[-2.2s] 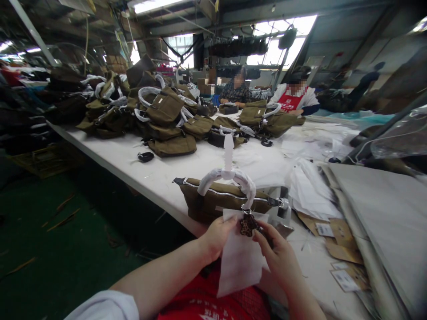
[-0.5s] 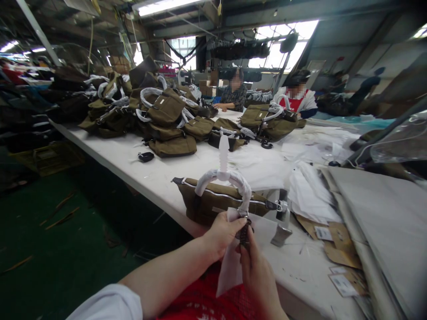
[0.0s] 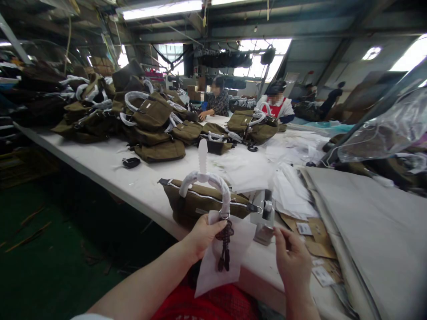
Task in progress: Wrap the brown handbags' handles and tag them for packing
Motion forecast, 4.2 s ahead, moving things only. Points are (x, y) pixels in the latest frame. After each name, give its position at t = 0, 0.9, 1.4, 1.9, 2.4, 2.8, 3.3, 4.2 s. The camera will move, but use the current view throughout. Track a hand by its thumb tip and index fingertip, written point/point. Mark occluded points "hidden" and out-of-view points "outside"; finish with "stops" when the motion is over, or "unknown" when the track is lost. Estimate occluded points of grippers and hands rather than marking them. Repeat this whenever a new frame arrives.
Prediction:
olive-brown handbag with wrapped handles: (204, 203) (193, 205) (183, 203) (174, 207) (170, 208) (173, 207) (171, 209) (180, 203)
white tissue wrapping sheet: (223, 256) (214, 267) (203, 247) (193, 255) (201, 239) (205, 244) (191, 257) (201, 248)
left hand: (231, 221)/(229, 222) (229, 225)/(225, 230) (219, 227)/(220, 226) (201, 227)/(196, 236) (201, 224)/(202, 228) (201, 240)/(208, 225) (207, 228)/(210, 234) (213, 230)/(213, 233)
right hand: (275, 230)/(273, 229) (219, 226)/(222, 235) (229, 222)/(228, 225) (205, 224)/(212, 235) (199, 229)/(206, 238) (204, 222)/(207, 232) (205, 227)/(208, 238) (269, 222)/(269, 224)

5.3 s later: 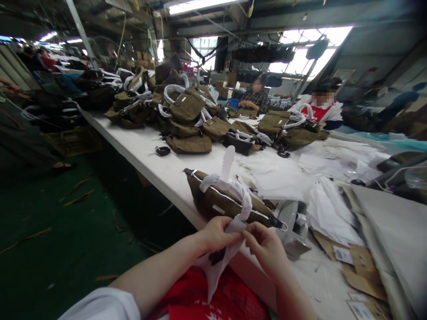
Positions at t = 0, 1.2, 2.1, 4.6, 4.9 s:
white tissue wrapping sheet: (225, 251) (231, 244) (229, 234) (221, 239) (223, 240)
left hand: (244, 236)/(240, 233) (231, 250)/(231, 239) (213, 257)/(226, 231) (211, 253)/(215, 247) (215, 252)/(218, 246)
right hand: (241, 231)/(246, 241) (232, 248)/(226, 248) (229, 233)/(228, 254) unknown

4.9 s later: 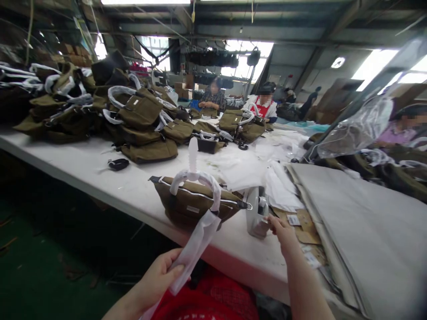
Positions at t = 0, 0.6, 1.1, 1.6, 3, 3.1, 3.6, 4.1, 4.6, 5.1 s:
white tissue wrapping sheet: (197, 247) (195, 244) (191, 244) (191, 247) (216, 235) stops
left hand: (189, 265)/(193, 256) (190, 263)/(194, 252) (188, 266)/(192, 252) (188, 245)/(196, 273) (204, 272)/(201, 273) (204, 271)/(201, 272) (204, 273)/(202, 274) (203, 274)/(201, 275) (204, 275)/(202, 276) (207, 272)/(207, 271)
right hand: (269, 214)/(264, 219) (242, 245)/(243, 250) (187, 259)/(194, 275) (194, 266)/(195, 274) (299, 232)/(296, 232) (303, 231)/(301, 231) (318, 227)/(320, 230) (296, 233)/(294, 233) (301, 229)/(300, 232) (335, 228)/(338, 230)

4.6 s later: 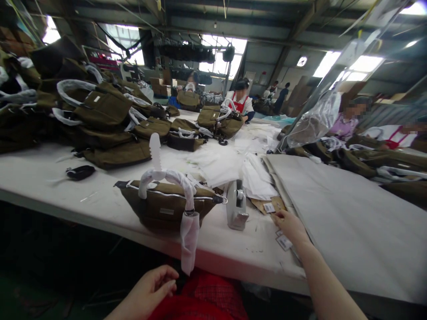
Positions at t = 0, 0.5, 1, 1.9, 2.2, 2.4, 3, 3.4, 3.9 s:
brown hang tag with barcode label: hidden hidden (277, 217) (225, 283) (209, 305) (203, 305) (187, 297) (185, 289) (178, 290)
left hand: (178, 281)/(179, 281) (182, 277)/(184, 275) (179, 283)/(183, 279) (235, 288)/(233, 267) (223, 271)/(231, 277) (218, 264)/(220, 274) (202, 256)/(203, 263) (196, 252)/(200, 258) (192, 281)/(194, 262)
right hand: (274, 215)/(274, 218) (299, 211)/(302, 212) (276, 207)/(278, 203) (224, 255)/(227, 264) (227, 241)/(228, 245) (246, 220)/(244, 221) (261, 212)/(257, 209) (265, 226)/(263, 213) (199, 252)/(194, 260)

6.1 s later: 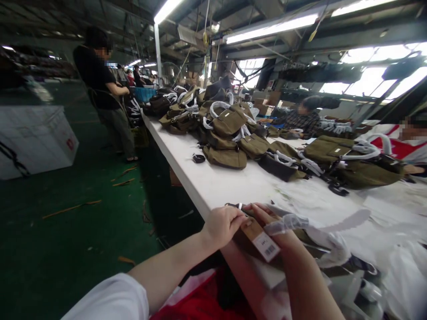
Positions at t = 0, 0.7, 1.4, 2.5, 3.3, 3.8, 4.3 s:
olive-brown handbag with wrapped handles: (287, 236) (289, 242) (292, 242) (292, 241) (279, 235) (283, 239) (279, 249)
brown hang tag with barcode label: (261, 240) (254, 242) (255, 241) (269, 247) (244, 241) stops
left hand: (246, 217)/(247, 221) (252, 208)/(251, 218) (256, 210)/(252, 221) (255, 213)/(251, 227) (234, 196)/(236, 208) (226, 201)/(222, 193) (226, 203)/(222, 194)

